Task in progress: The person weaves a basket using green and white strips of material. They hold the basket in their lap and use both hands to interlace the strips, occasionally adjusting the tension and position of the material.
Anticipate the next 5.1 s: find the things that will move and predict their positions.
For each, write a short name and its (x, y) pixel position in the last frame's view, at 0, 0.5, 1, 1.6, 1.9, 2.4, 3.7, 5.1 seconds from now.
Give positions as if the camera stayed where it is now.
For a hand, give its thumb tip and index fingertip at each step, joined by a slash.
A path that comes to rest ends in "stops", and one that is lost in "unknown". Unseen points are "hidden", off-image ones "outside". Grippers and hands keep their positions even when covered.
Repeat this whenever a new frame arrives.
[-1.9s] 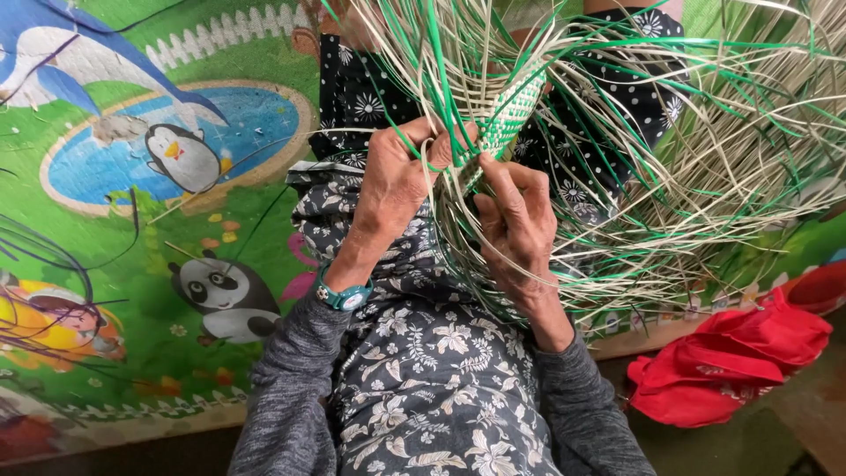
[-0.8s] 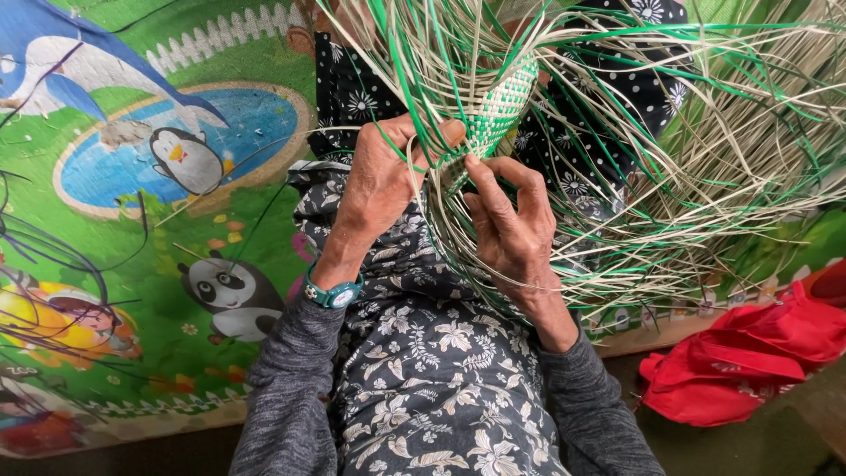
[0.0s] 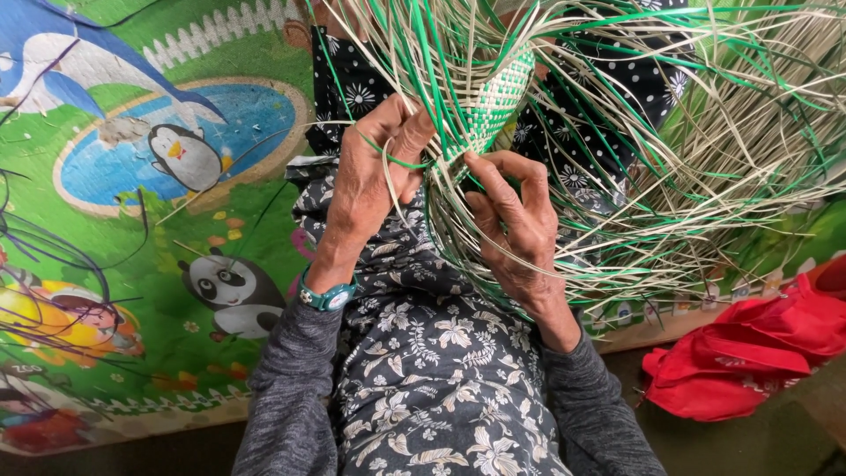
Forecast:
green and white partly woven basket: (494, 103) (482, 102) (454, 125) (461, 100) (460, 94) (460, 93) (440, 101) (442, 103)
left hand: (428, 121)/(435, 145) (430, 158)/(421, 122) (418, 164)/(391, 117) (412, 159)/(407, 143) (406, 151)/(404, 142) (408, 152)/(394, 123) (416, 143)/(415, 132) (418, 146)/(406, 134)
right hand: (472, 194)/(471, 157) (462, 196)/(468, 156) (364, 148)/(359, 135) (428, 165)/(424, 158) (415, 165)/(406, 140) (424, 165)/(440, 154) (415, 175)/(409, 144) (415, 176)/(409, 147)

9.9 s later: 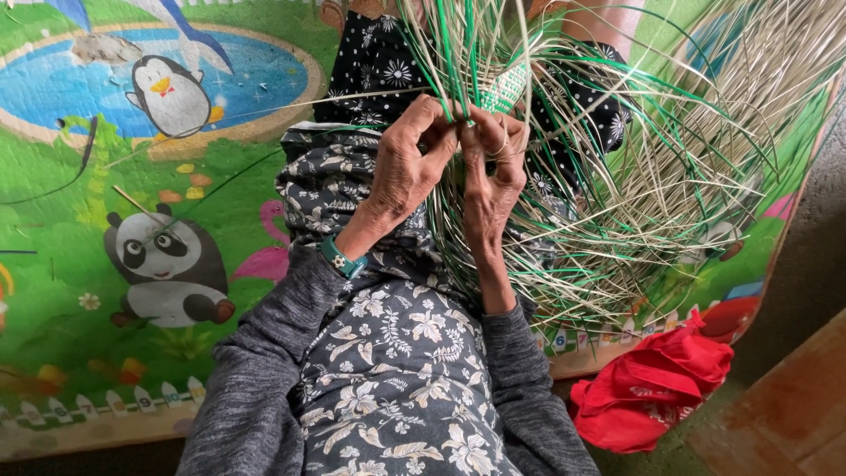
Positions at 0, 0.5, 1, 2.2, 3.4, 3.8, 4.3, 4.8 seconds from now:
green and white partly woven basket: (498, 91) (499, 93) (498, 92) (496, 94) (501, 110) stops
left hand: (459, 123)/(459, 121) (466, 123)/(459, 124) (465, 127)/(449, 128) (466, 128)/(462, 122) (481, 110)/(435, 140) (484, 115)/(446, 128) (454, 135)/(437, 132) (459, 181)/(462, 173)
right hand: (465, 130)/(467, 111) (491, 137)/(481, 152) (469, 134)/(476, 115) (472, 138)/(478, 112) (689, 266)/(723, 288) (445, 206)/(494, 148) (446, 199)/(472, 152) (466, 160)/(474, 138)

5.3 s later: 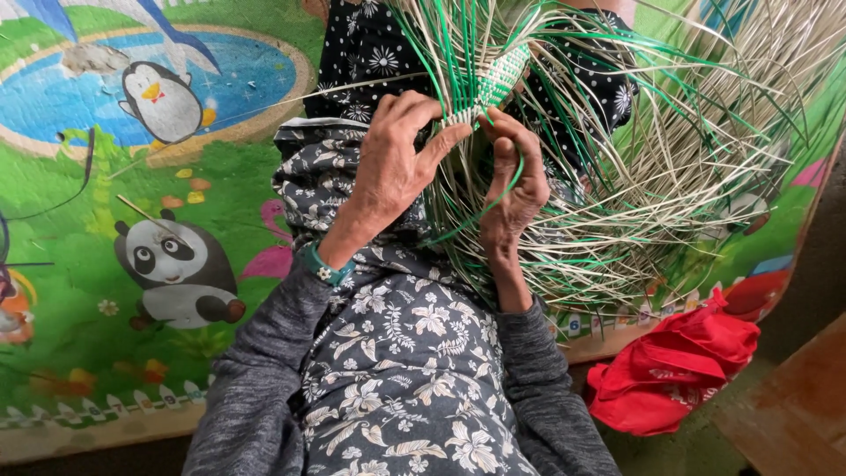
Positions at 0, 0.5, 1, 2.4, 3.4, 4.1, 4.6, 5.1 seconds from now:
green and white partly woven basket: (490, 82) (500, 76) (501, 75) (498, 62) (508, 66) (508, 64) (498, 66) (492, 67)
left hand: (460, 124)/(445, 114) (465, 108)/(448, 90) (463, 106)/(443, 85) (467, 96)/(457, 99) (480, 110)/(472, 105) (479, 130)/(486, 57) (46, 0)/outside (352, 79)/(336, 59)
right hand: (505, 138)/(494, 121) (532, 122)/(518, 112) (534, 121)/(519, 109) (475, 114)/(475, 81) (483, 99)/(480, 93) (483, 101)/(478, 96) (474, 109)/(465, 103) (458, 108)/(460, 110)

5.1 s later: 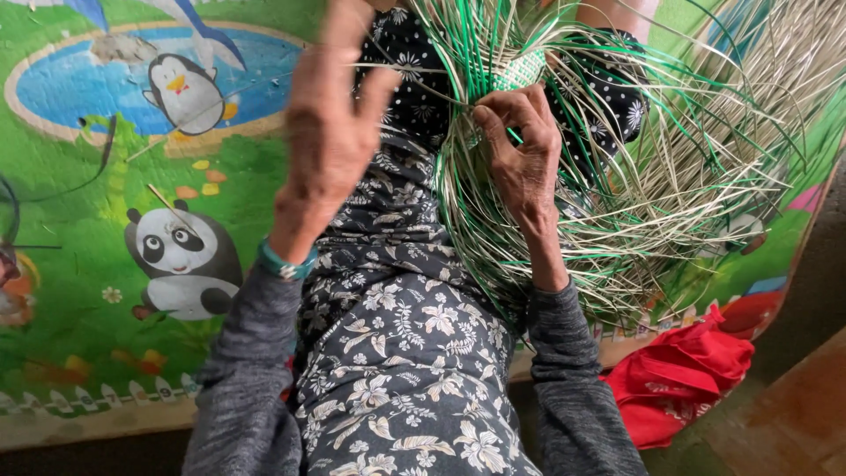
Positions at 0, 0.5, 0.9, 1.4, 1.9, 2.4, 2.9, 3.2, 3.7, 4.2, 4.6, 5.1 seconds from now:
green and white partly woven basket: (514, 73) (517, 85) (525, 89) (534, 92) (536, 87) (532, 96) (535, 71) (530, 74) (511, 93) (525, 79) (532, 74) (540, 60)
left hand: (382, 76)/(367, 57) (463, 88)/(458, 74) (473, 119)/(487, 96) (496, 128)/(505, 105) (497, 131)/(502, 106) (492, 133)/(488, 129) (499, 108)/(495, 107) (495, 96)/(486, 105) (492, 95)/(482, 107) (478, 101)/(477, 101) (466, 125)/(471, 114) (503, 104)/(480, 93)
right hand: (480, 110)/(481, 112) (476, 147)/(489, 139) (500, 141)/(500, 141) (549, 127)/(544, 119) unknown

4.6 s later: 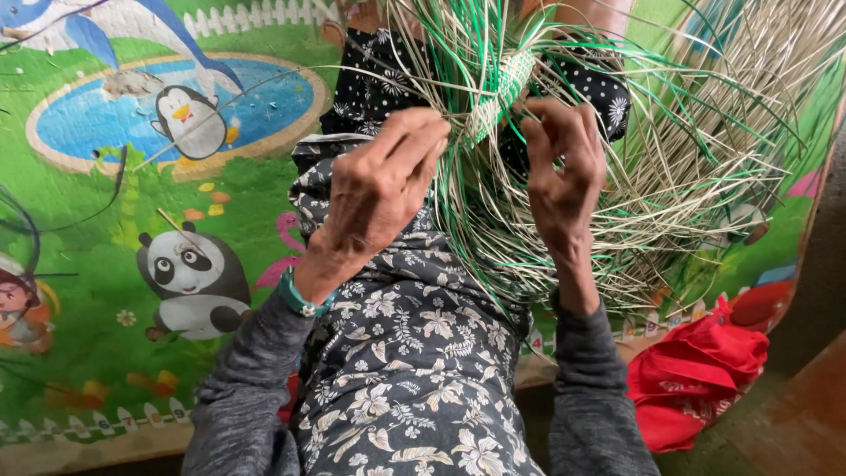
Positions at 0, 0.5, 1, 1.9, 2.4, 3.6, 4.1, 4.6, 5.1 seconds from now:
green and white partly woven basket: (498, 90) (509, 77) (521, 97) (502, 91) (505, 70) (506, 99) (492, 87) (484, 122) (505, 109)
left hand: (441, 141)/(445, 131) (478, 120)/(457, 110) (413, 141)/(430, 119) (468, 114)/(453, 116) (461, 116)/(452, 106) (470, 128)/(466, 134) (466, 125)/(454, 132) (471, 143)/(464, 145) (466, 139)/(466, 147)
right hand: (526, 126)/(527, 114) (481, 121)/(476, 100) (401, 153)/(415, 134) (520, 152)/(513, 143) (455, 89)/(454, 90) (478, 146)/(483, 152) (471, 119)/(489, 119) (469, 92)/(477, 90) (480, 159)/(482, 152)

